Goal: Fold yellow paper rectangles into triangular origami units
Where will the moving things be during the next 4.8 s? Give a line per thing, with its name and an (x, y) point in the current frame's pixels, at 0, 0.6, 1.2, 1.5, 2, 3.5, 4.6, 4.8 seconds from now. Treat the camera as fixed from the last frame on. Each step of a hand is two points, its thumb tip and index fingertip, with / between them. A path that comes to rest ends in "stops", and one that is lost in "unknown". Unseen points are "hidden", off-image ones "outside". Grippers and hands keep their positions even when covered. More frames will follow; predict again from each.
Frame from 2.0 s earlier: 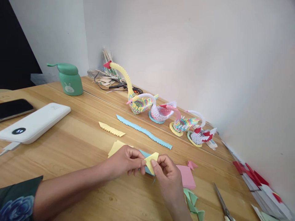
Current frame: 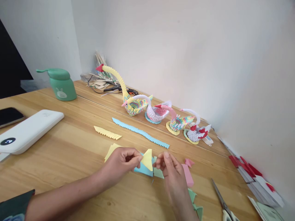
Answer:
folded yellow paper piece: (147, 160) (147, 155) (143, 167) (142, 163) (141, 164) (140, 163) (139, 165) (140, 167)
left hand: (142, 156)/(139, 167) (144, 154)/(138, 162) (146, 157)/(139, 167) (146, 158)/(138, 164) (146, 157)/(138, 165) (146, 157)/(140, 165) (146, 160)/(139, 166) (147, 168)/(141, 170)
right hand: (164, 151)/(158, 158) (147, 161)/(148, 168) (153, 164)/(148, 165) (153, 158)/(149, 156) (152, 157)/(149, 165) (149, 162)/(146, 162) (151, 167)/(146, 167) (150, 170)/(145, 173)

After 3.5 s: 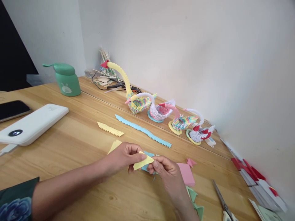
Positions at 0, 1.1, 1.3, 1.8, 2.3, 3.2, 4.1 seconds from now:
folded yellow paper piece: (143, 161) (142, 163) (143, 165) (145, 161) (145, 160) (154, 162) (155, 160)
left hand: (149, 156)/(143, 163) (149, 158)/(142, 164) (151, 167)/(144, 168) (149, 163)/(142, 169) (149, 165)/(143, 170) (149, 170)/(148, 172) (148, 166)/(143, 168)
right hand: (152, 160)/(149, 161) (153, 166)/(149, 165) (153, 169)/(148, 171) (153, 165)/(152, 169) (152, 163)/(154, 158) (154, 159)/(156, 173) (157, 156)/(158, 173)

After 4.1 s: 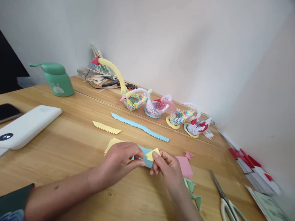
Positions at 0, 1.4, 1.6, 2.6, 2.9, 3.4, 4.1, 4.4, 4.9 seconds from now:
folded yellow paper piece: (153, 155) (151, 158) (150, 156) (144, 152) (146, 152) (149, 154) (146, 155) (146, 156) (148, 154)
left hand: (146, 161)/(141, 164) (146, 160)/(142, 165) (146, 160)/(139, 167) (145, 157)/(138, 163) (145, 157)/(138, 163) (145, 160)/(138, 165) (145, 162)/(135, 167) (145, 161)/(135, 168) (146, 158)/(139, 165)
right hand: (154, 151)/(155, 167) (150, 158)/(150, 171) (149, 155)/(151, 170) (151, 152)/(149, 160) (149, 152)/(149, 162) (147, 154)/(150, 165) (150, 152)/(151, 162) (153, 150)/(151, 160) (148, 154)/(148, 163)

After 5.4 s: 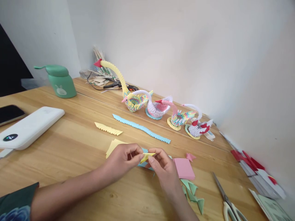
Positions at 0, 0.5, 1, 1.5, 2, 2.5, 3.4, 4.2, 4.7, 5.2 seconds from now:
folded yellow paper piece: (147, 157) (147, 155) (145, 160) (145, 158) (145, 158) (145, 158) (146, 161) (146, 164) (144, 159) (145, 154)
left hand: (144, 154)/(141, 161) (146, 157)/(143, 153) (146, 154)/(142, 159) (148, 150)/(142, 157) (147, 150)/(142, 156) (147, 150)/(142, 156) (145, 161)/(143, 163) (145, 161)/(142, 164) (147, 153)/(142, 159) (146, 149)/(141, 156)
right hand: (149, 155)/(148, 152) (150, 156)/(148, 152) (148, 157)/(149, 151) (149, 157)/(148, 153) (149, 157)/(148, 153) (150, 156)/(147, 153) (149, 157)/(147, 153) (149, 158)/(145, 156) (159, 162)/(157, 155) (160, 168)/(161, 181)

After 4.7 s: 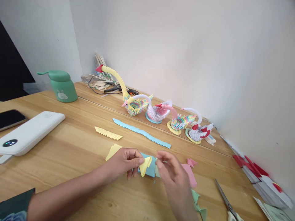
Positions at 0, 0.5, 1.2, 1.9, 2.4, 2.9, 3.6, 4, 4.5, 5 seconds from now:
folded yellow paper piece: (145, 165) (146, 160) (148, 165) (150, 170) (146, 168) (148, 168) (147, 170) (146, 166) stops
left hand: (148, 159)/(143, 166) (147, 155)/(142, 162) (145, 161)/(146, 170) (151, 165)/(146, 173) (144, 163)/(141, 171) (147, 162)/(144, 169) (149, 161)/(142, 172) (147, 158)/(142, 169) stops
right hand: (160, 168)/(158, 161) (161, 175)/(163, 189) (151, 163)/(149, 169) (151, 164)/(153, 174) (149, 164)/(148, 172) (149, 166)/(154, 176) (150, 165)/(150, 176) (150, 165)/(145, 170) (151, 164)/(147, 172) (152, 163)/(147, 169)

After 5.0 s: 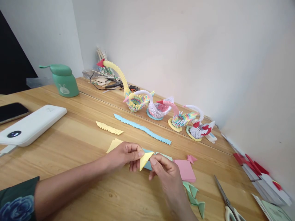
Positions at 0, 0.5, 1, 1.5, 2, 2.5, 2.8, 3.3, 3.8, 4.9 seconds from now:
right hand: (151, 157)/(146, 163) (151, 157)/(147, 166) (151, 157)/(147, 165) (149, 158)/(147, 166) (148, 160)/(151, 169) (148, 159)/(145, 165) (147, 161)/(151, 170) (148, 162)/(154, 171) (148, 161)/(147, 172) (149, 161)/(153, 162)

